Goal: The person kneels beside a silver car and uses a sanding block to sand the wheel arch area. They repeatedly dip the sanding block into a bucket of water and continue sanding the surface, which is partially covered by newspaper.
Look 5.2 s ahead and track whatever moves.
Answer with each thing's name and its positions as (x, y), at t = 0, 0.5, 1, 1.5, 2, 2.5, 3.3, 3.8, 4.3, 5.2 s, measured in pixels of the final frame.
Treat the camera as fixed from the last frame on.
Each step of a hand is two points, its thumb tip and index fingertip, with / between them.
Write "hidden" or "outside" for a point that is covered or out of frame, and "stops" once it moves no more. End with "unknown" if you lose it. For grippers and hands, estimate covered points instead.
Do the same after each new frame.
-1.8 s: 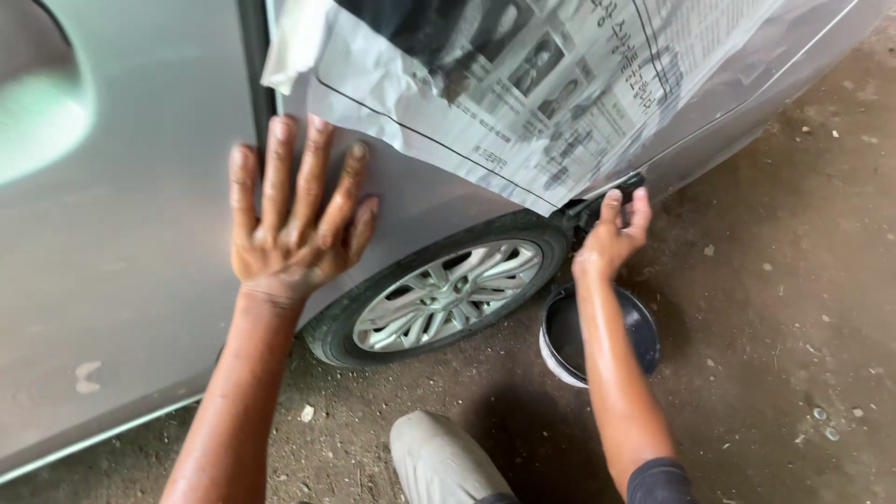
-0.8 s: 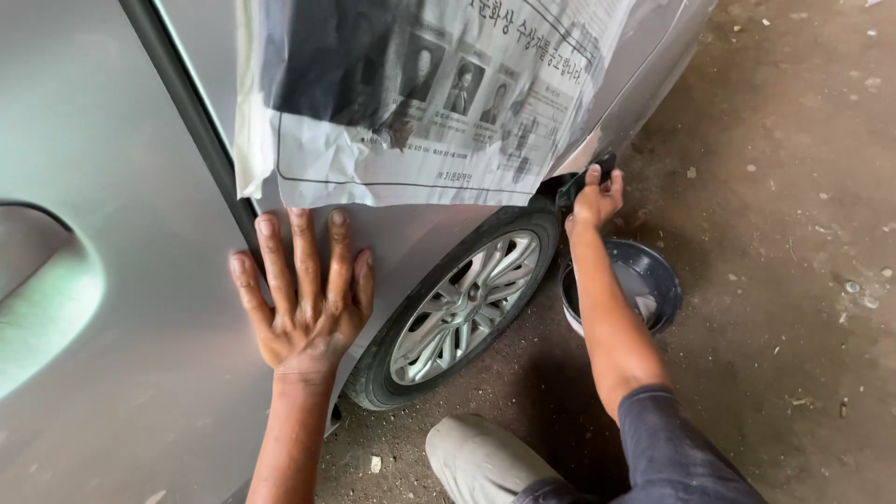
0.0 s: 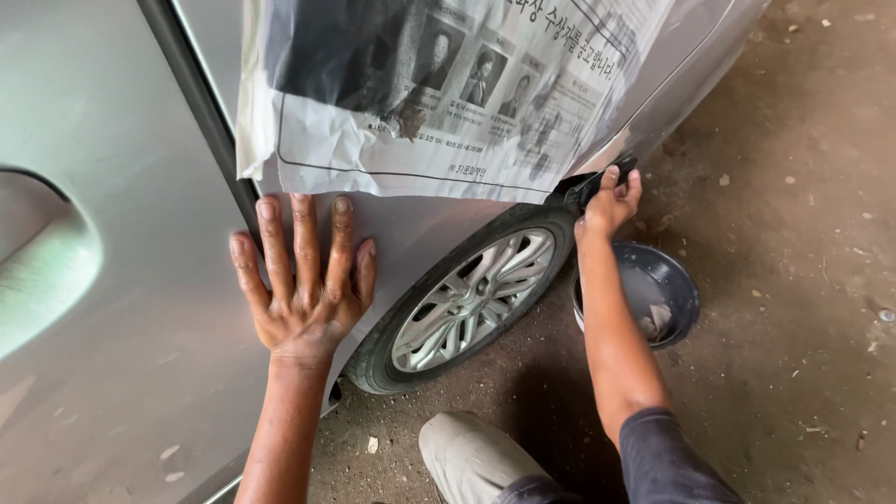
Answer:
black sanding block: (603, 178) (590, 179) (579, 183) (611, 162) (606, 161) (596, 167) hidden hidden (630, 175) (615, 180)
left hand: (367, 246)/(343, 196) (365, 243)/(342, 194) (363, 240)/(340, 189) (364, 241)/(341, 191) (361, 242)/(336, 191) (353, 244)/(328, 193) (109, 338)/outside (353, 282)/(322, 240) (397, 269)/(374, 221) (378, 266)/(349, 222)
right hand: (612, 169)/(635, 166) (597, 173)/(623, 167) (579, 176)/(614, 171) (623, 144)/(641, 140) (608, 147)/(627, 142) (604, 157)/(619, 149) (227, 220)/(227, 203) (554, 152)/(570, 131) (638, 164)/(660, 151) (602, 182)/(630, 170)

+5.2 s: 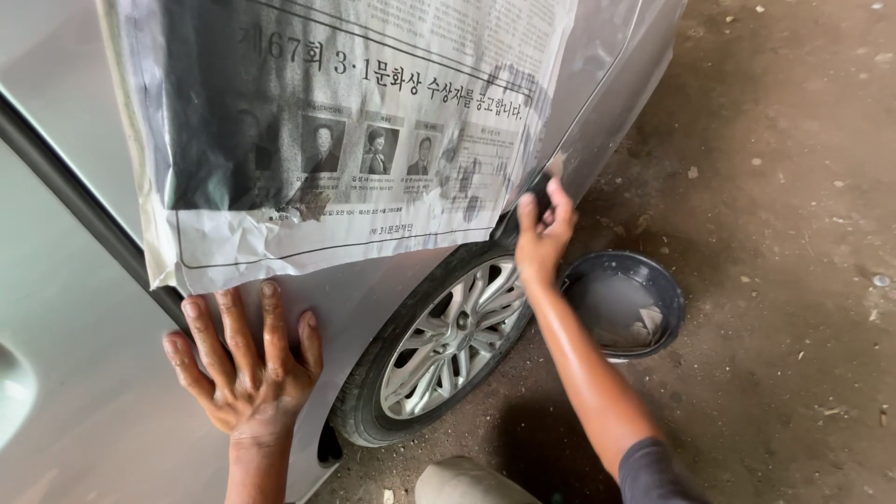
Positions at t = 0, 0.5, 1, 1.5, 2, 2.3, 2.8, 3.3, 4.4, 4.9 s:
black sanding block: (539, 195) (556, 176) (544, 186) (545, 188) (556, 171) (611, 251) (604, 306) (565, 169) (552, 172) (620, 229)
gray sandpaper sheet: hidden hidden hidden hidden hidden (603, 252) hidden hidden (546, 168) (587, 223)
left hand: (303, 318)/(263, 282) (301, 322)/(261, 283) (298, 325)/(260, 288) (300, 325)/(262, 286) (295, 323)/(256, 284) (299, 334)/(244, 299) (305, 313)/(267, 289) (315, 307)/(269, 287) (306, 313)/(262, 295) (299, 313)/(254, 282)
right hand: (527, 199)/(552, 183) (556, 172)/(574, 159) (541, 186)/(564, 168) (544, 188)/(560, 171) (558, 161)/(574, 139) (617, 241)/(624, 226) (590, 309)/(615, 294) (550, 175)/(567, 150) (544, 178)/(561, 155) (641, 214)/(632, 191)

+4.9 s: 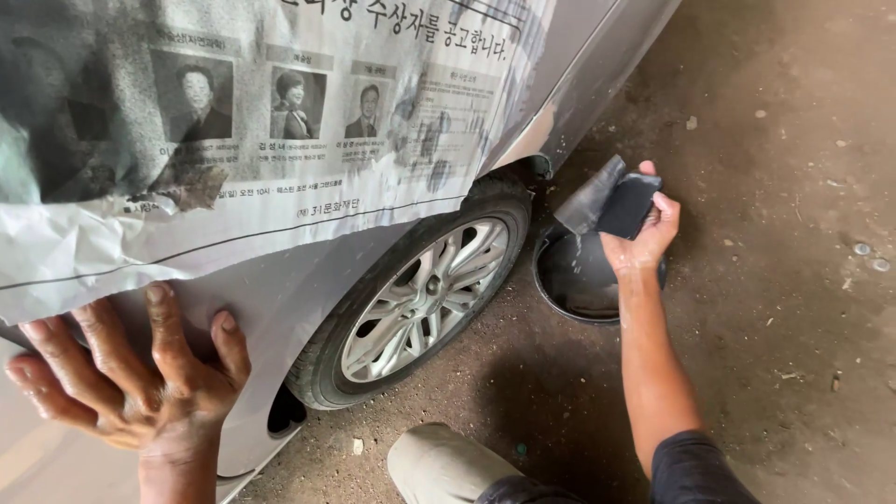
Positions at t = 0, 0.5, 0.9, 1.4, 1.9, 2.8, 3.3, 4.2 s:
black sanding block: (627, 207) (612, 219) (567, 246) (558, 297) (536, 323) (548, 321) (547, 311) (529, 150)
gray sandpaper sheet: (589, 197) (609, 219) (564, 246) (515, 280) (530, 297) (549, 326) (549, 317) (521, 139)
left hand: (221, 324)/(151, 288) (224, 321)/(155, 285) (347, 305)/(308, 279) (488, 281)/(495, 283) (492, 300)/(494, 285) (505, 300)/(503, 284) (505, 290)/(506, 279) (57, 402)/outside
right hand: (656, 191)/(647, 161) (640, 192)/(608, 171) (613, 202)/(567, 207) (577, 257)/(543, 258) (592, 271)/(502, 269) (566, 299)/(531, 278) (566, 289)/(533, 275) (507, 160)/(523, 141)

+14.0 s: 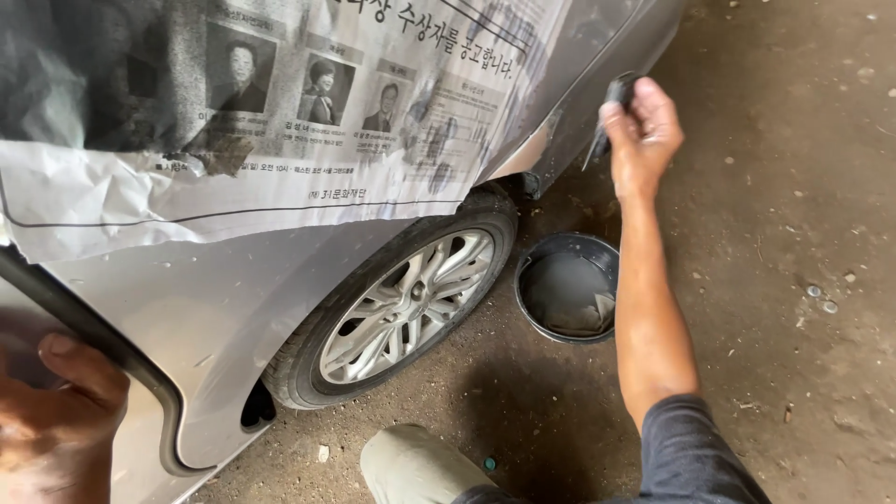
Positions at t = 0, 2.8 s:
black sanding block: (620, 105) (543, 145)
gray sandpaper sheet: (606, 118) (537, 137)
right hand: (622, 99)/(647, 80) (518, 166)/(542, 141)

